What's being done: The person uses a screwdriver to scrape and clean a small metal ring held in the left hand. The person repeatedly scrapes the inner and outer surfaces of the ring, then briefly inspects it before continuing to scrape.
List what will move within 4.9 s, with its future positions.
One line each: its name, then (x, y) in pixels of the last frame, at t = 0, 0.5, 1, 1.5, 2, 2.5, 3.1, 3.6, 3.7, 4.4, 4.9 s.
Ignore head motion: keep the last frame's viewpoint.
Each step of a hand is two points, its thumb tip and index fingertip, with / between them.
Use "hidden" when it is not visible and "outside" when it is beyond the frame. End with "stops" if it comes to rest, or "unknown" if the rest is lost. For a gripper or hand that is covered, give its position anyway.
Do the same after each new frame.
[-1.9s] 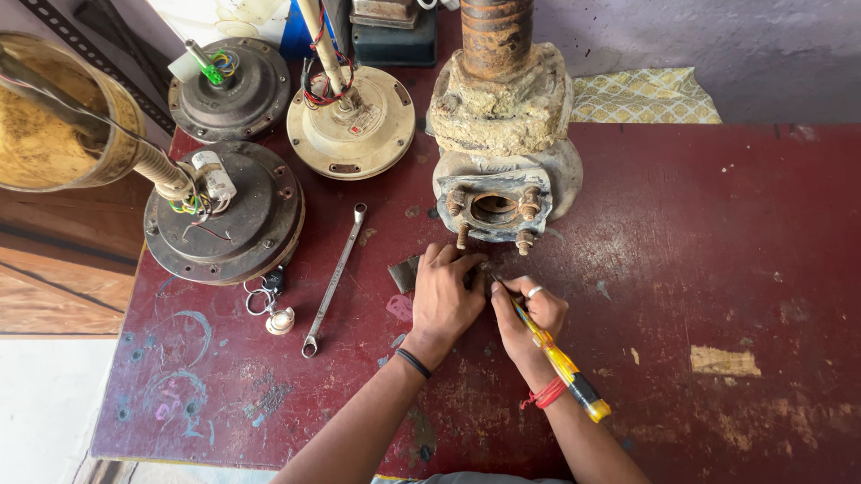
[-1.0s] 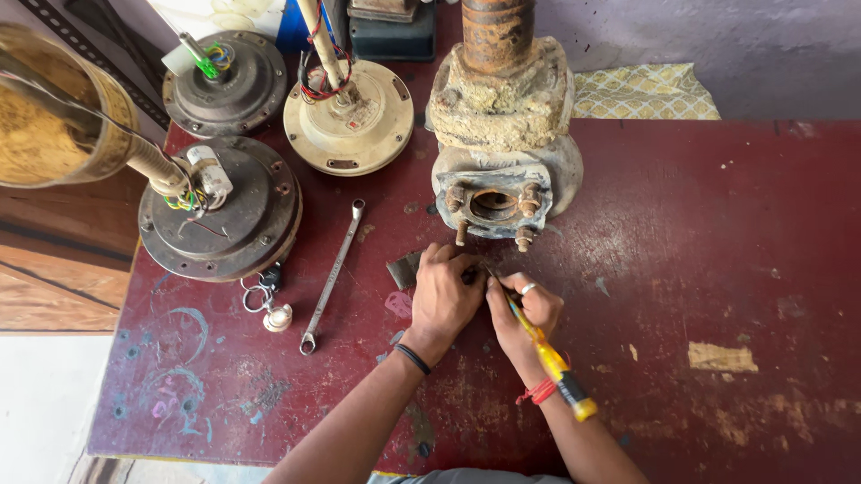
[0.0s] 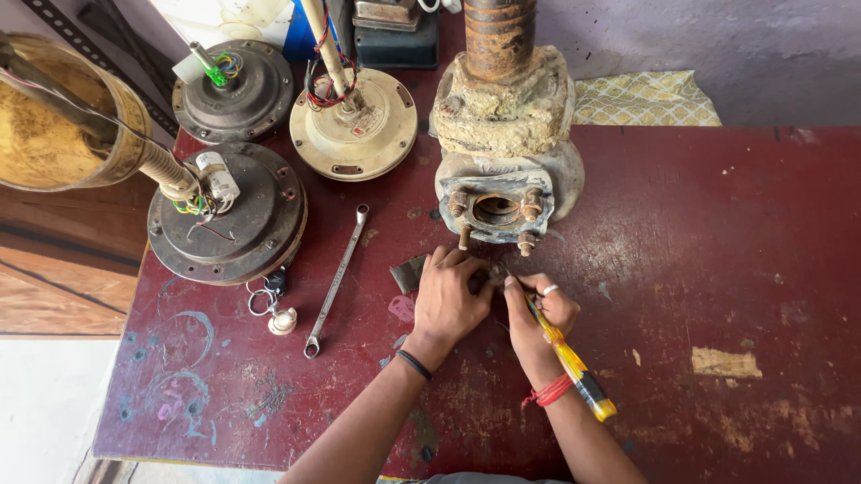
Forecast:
right hand: (511, 277)/(514, 280) (501, 282)/(504, 285) stops

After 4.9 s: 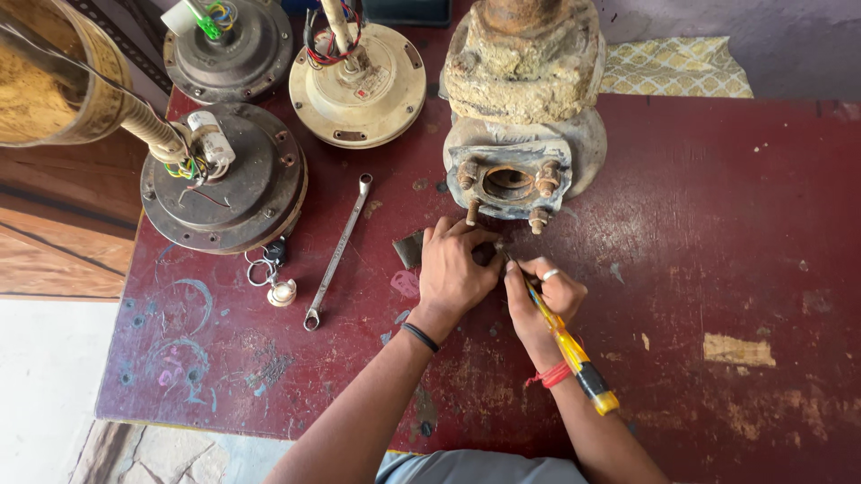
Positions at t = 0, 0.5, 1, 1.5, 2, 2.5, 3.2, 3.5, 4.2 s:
yellow and black screwdriver: (566, 343) (563, 341) (567, 349) (569, 340) (575, 338) (557, 341) (563, 343) (562, 335) (584, 337)

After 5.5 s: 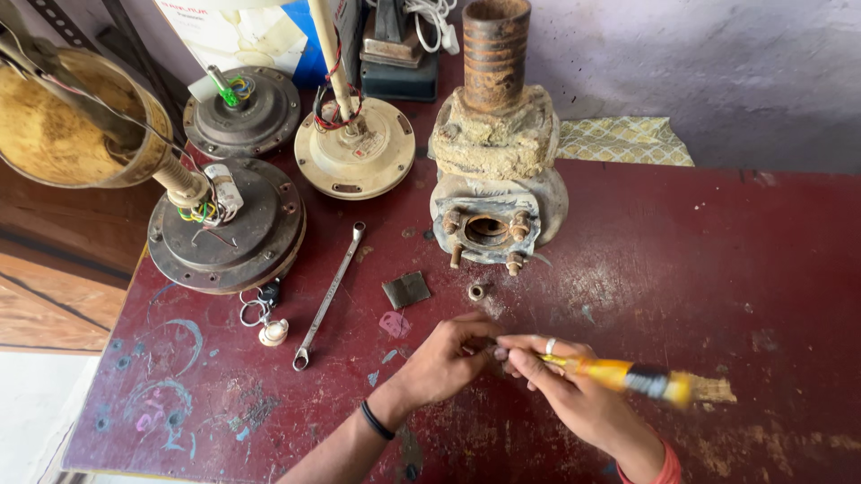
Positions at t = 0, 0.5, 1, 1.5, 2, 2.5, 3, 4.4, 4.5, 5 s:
yellow and black screwdriver: (600, 371) (570, 355) (502, 296) (495, 311) (544, 399) (532, 400) (522, 394) (526, 391) (524, 393) (520, 395)
left hand: (493, 355)/(510, 348) (470, 321)/(479, 314) (480, 304)/(466, 265) (470, 294)/(474, 272) (472, 300)/(469, 266) (473, 293)/(474, 271) (465, 293)/(470, 274) stops
right hand: (519, 363)/(503, 348) (546, 350)/(550, 315) (509, 308)/(508, 290) (491, 316)/(490, 297) (493, 311)/(495, 285) (485, 303)/(488, 288) stops

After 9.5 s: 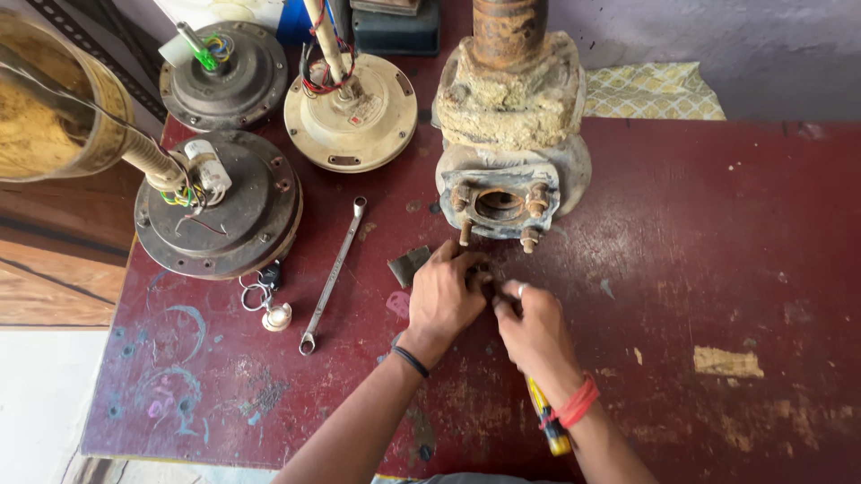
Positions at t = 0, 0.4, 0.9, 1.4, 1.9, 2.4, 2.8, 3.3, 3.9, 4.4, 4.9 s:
yellow and black screwdriver: (537, 394) (534, 387) (527, 386) (529, 381) (535, 385) (538, 391) (538, 382) (534, 379) (531, 374) (536, 380) (533, 387)

